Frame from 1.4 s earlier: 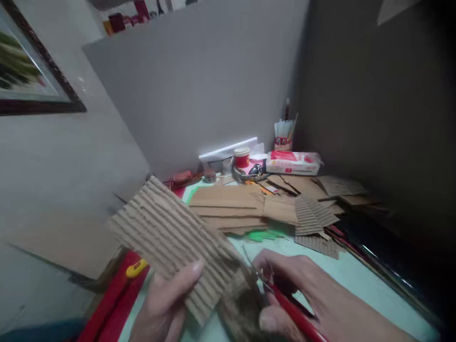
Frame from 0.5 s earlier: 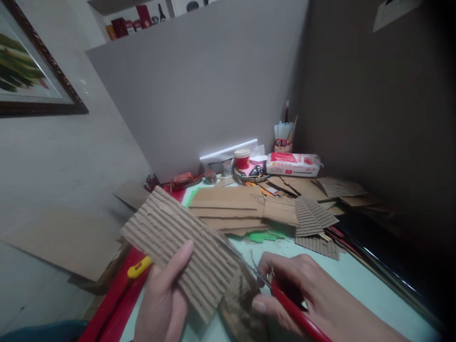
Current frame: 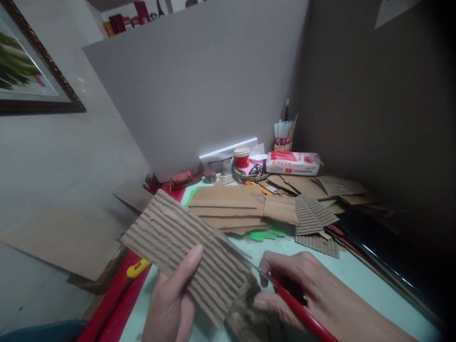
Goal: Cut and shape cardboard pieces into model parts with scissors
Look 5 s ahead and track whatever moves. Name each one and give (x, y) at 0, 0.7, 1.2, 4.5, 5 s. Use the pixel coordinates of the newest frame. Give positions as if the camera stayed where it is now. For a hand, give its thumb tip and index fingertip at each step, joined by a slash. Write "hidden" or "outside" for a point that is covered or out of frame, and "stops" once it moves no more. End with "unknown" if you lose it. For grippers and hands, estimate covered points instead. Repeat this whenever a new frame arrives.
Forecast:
rectangular corrugated cardboard piece: (185, 254) (193, 256) (194, 260) hidden (215, 281)
left hand: (197, 246)/(189, 232) (203, 246)/(191, 229) (215, 251)/(195, 228) unknown
right hand: (249, 297)/(279, 302) (244, 295)/(284, 310) (241, 313)/(280, 309) (247, 290)/(268, 316) (241, 307)/(261, 313)

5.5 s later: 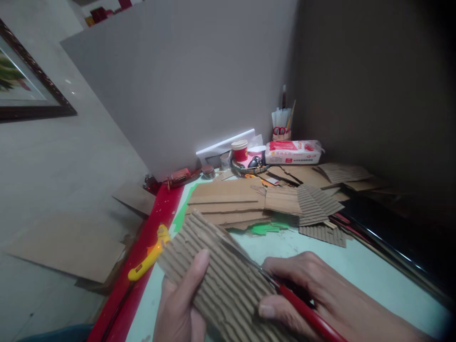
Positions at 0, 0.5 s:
left hand: (214, 253)/(194, 231) (224, 259)/(197, 230)
right hand: (243, 296)/(272, 315) (247, 307)/(263, 301)

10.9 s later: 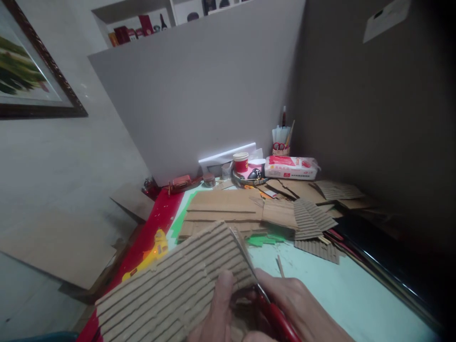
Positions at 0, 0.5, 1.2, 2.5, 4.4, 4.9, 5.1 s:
rectangular corrugated cardboard piece: hidden hidden (121, 260) (231, 319) outside outside outside
red-handled scissors: hidden (273, 305) (288, 255) (295, 263) stops

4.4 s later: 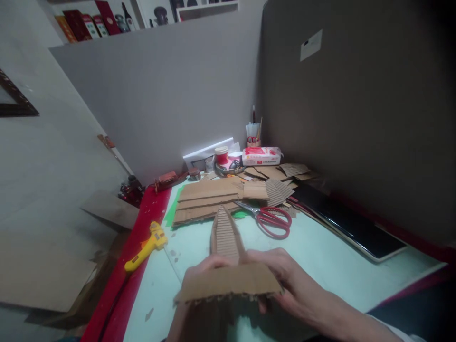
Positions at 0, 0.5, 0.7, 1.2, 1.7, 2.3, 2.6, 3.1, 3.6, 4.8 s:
rectangular corrugated cardboard piece: (228, 283) (233, 307) (236, 273) (239, 282) (242, 300) (245, 305) (246, 311) (247, 311) (244, 310) (248, 308)
right hand: (244, 283)/(255, 298) (255, 288)/(264, 291) (247, 277)/(261, 296) (245, 275)/(263, 295) (267, 287)/(263, 297) (260, 277)/(264, 294) (266, 287)/(267, 301) (270, 285)/(273, 299) (263, 282)/(271, 298) (267, 299)/(220, 284)

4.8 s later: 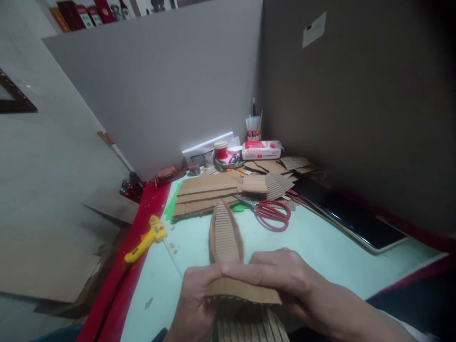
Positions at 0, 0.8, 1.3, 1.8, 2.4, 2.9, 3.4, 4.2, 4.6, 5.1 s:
rectangular corrugated cardboard piece: (244, 296) (253, 290) (232, 293) (310, 285) (296, 273) (308, 277) (277, 259) (226, 228) (227, 231) (228, 234)
cardboard boat hull: (226, 239) (226, 239) (226, 239) (226, 239) (226, 239) (226, 239) (226, 239) (231, 248) (229, 252) (230, 255)
left hand: (239, 290)/(256, 287) (221, 291)/(237, 239) (248, 331)/(246, 261) (282, 305)/(295, 265) (284, 292)/(273, 247) (296, 313)/(285, 256) (241, 291)/(255, 253) (211, 245)/(213, 229) (215, 248)/(213, 228) (218, 251)/(215, 253)
right hand: (263, 288)/(217, 274) (270, 303)/(235, 293) outside (370, 286)/(306, 254) (305, 267)/(284, 243) (304, 306)/(303, 244) (282, 299)/(268, 233) (228, 247)/(212, 213) (230, 250)/(212, 220) (245, 251)/(214, 223)

